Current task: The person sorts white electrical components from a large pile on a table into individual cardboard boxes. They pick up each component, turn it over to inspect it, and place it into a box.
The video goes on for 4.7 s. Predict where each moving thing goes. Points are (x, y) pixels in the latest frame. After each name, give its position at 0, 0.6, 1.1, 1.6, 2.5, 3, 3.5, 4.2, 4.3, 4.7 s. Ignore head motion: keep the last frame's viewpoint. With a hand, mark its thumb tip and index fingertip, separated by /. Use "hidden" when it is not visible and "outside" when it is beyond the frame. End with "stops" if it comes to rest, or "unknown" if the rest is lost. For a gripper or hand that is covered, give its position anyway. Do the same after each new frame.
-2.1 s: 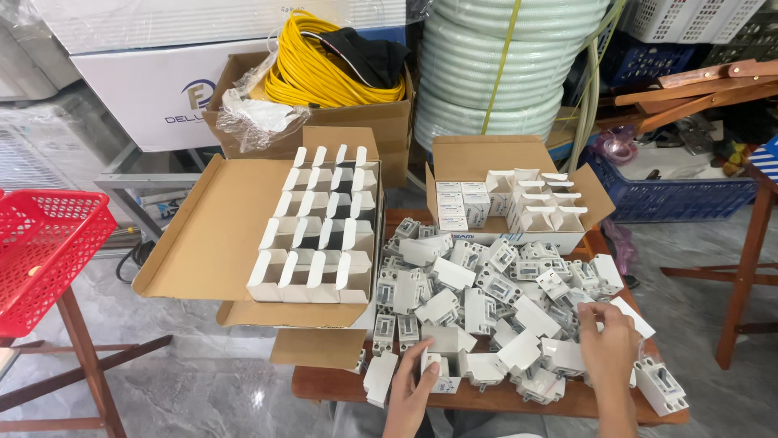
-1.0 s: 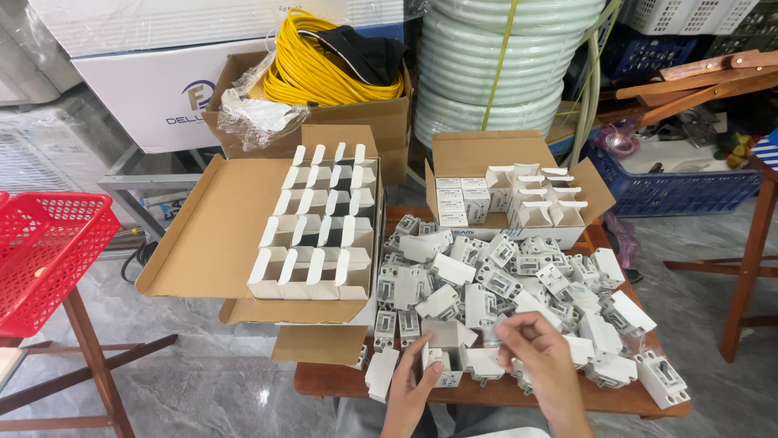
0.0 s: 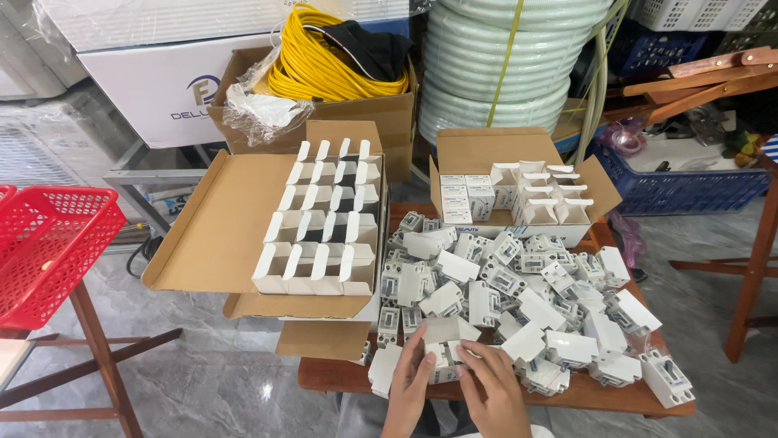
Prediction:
small white product box: (444, 358) (447, 361) (444, 360) (446, 363) (445, 358) (459, 347) (486, 204) (482, 211) stops
left hand: (432, 351)/(427, 324) (432, 358)/(441, 346) (441, 360)/(442, 344) (440, 362)/(444, 346) (436, 358)/(440, 333) (419, 358)/(445, 342) (446, 358)/(456, 355) (453, 365)/(464, 365) stops
right hand: (462, 367)/(458, 346) (460, 363)/(463, 351) (457, 364)/(453, 353) (465, 366)/(451, 355) (442, 383)/(448, 362) (466, 332)/(472, 316) (475, 195)/(498, 187) (499, 216)/(501, 216) (494, 243)/(505, 232) (491, 256)/(508, 238)

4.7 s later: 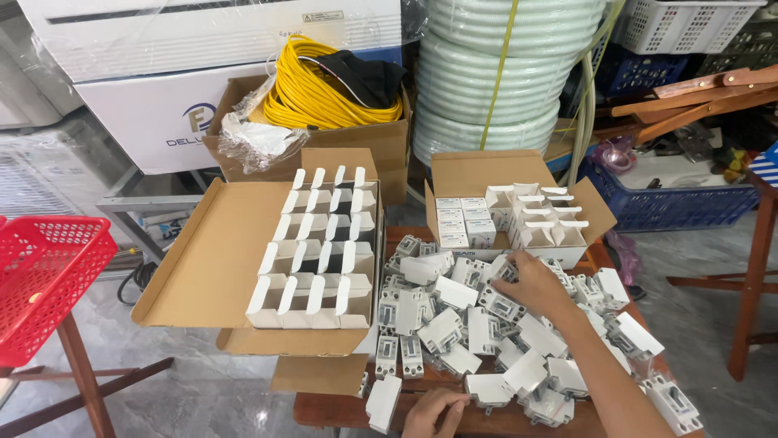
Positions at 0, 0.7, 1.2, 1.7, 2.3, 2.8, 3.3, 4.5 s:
white safety breaker switch: (503, 270) (506, 269) (439, 360) (438, 368) (438, 370) (430, 369) (434, 369) (437, 370)
left hand: (461, 401)/(472, 398) (495, 416)/(472, 370) (416, 359)/(437, 337) (423, 363)/(435, 347) (421, 366)/(433, 349) (415, 365)/(431, 349) (420, 369)/(424, 362) (420, 364)/(436, 351)
right hand: (493, 281)/(508, 262) (499, 281)/(508, 253) (440, 390)/(434, 348) (439, 388)/(448, 348) (441, 395)/(446, 352) (446, 398)/(440, 360) (450, 396)/(448, 357) (445, 397)/(450, 368)

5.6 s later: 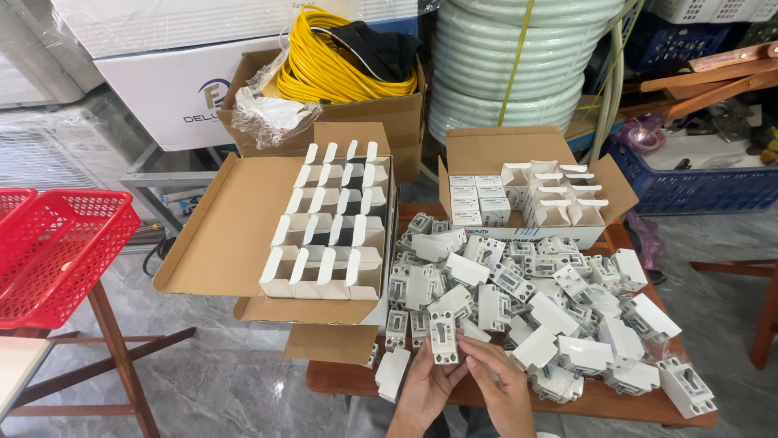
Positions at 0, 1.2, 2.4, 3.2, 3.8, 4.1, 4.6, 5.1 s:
white safety breaker switch: (444, 338) (459, 336) (463, 335) (467, 319) (468, 331) (466, 333) stops
left hand: (430, 339)/(448, 326) (443, 343)/(450, 336) (448, 343)/(457, 329) (454, 332)/(461, 311) (453, 340)/(459, 323) (452, 337)/(459, 321) (449, 337)/(458, 319) (454, 345)/(453, 320)
right hand: (469, 359)/(458, 341) (471, 359)/(473, 332) (474, 359)/(477, 332) (476, 342)/(478, 316) (478, 353)/(479, 329) (474, 347)/(476, 324) (474, 351)/(478, 325) (484, 348)/(494, 321)

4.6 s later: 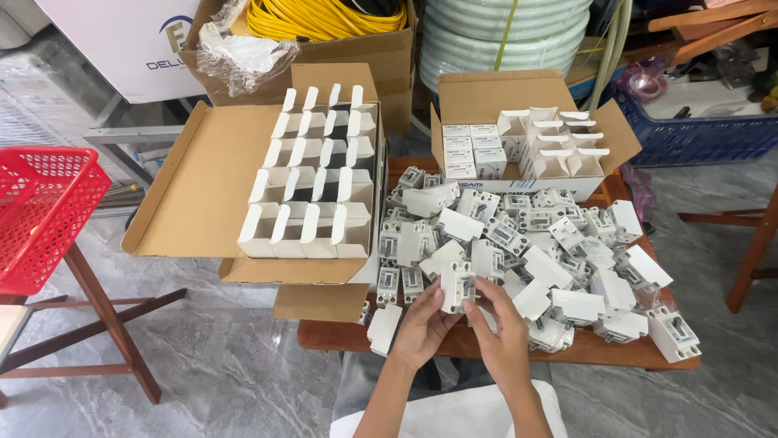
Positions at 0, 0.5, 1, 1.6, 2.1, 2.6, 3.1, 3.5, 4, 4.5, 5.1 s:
left hand: (441, 291)/(450, 274) (446, 299)/(445, 275) (446, 300)/(445, 277) (443, 296)/(448, 277) (445, 297)/(451, 278) (439, 288)/(454, 277) (441, 290)/(457, 279) (440, 294)/(453, 275) (445, 297)/(461, 287) (443, 297)/(445, 277) (443, 297)/(441, 289)
right hand: (467, 305)/(471, 279) (477, 302)/(487, 275) (479, 301)/(487, 274) (475, 302)/(482, 282) (473, 306)/(484, 283) (461, 311)/(474, 279) (457, 314)/(469, 281) (468, 312)/(484, 278) (471, 316)/(480, 310) (470, 308)/(477, 284) (469, 308)/(472, 284)

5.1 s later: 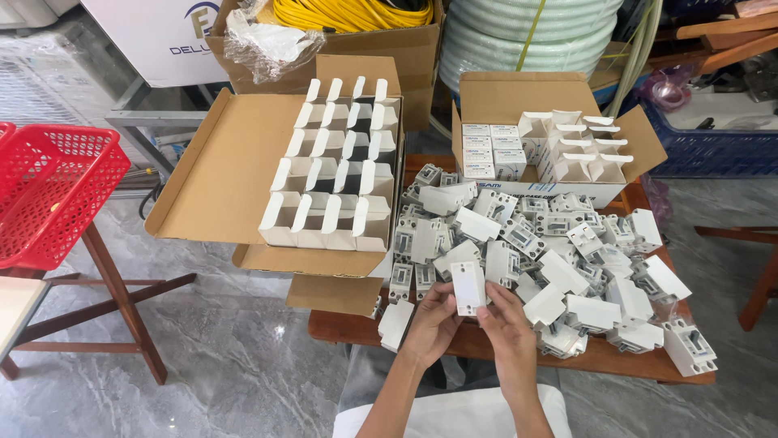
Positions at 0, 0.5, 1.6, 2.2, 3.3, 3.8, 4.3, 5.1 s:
left hand: (454, 298)/(453, 290) (455, 296)/(460, 275) (451, 294)/(450, 274) (451, 291)/(452, 274) (455, 300)/(453, 275) (451, 297)/(452, 276) (451, 297)/(453, 278) (461, 307)/(460, 288)

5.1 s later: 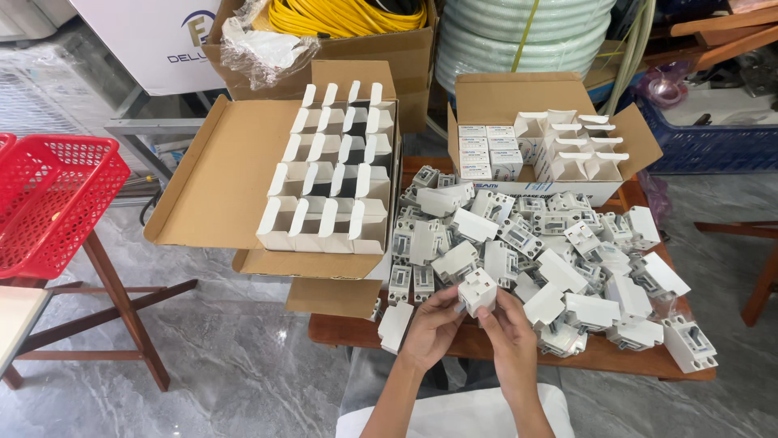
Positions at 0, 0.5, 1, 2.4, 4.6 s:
white safety breaker switch: (477, 292) (479, 296) (478, 301) (468, 304) (539, 314)
left hand: (460, 308)/(458, 288) (460, 310)/(454, 298) (462, 315)/(455, 278) (449, 312)/(469, 287) (530, 126)/(518, 117)
right hand: (483, 311)/(492, 287) (490, 308)/(492, 279) (488, 309)/(488, 280) (493, 306)/(483, 292) (540, 321)/(560, 304)

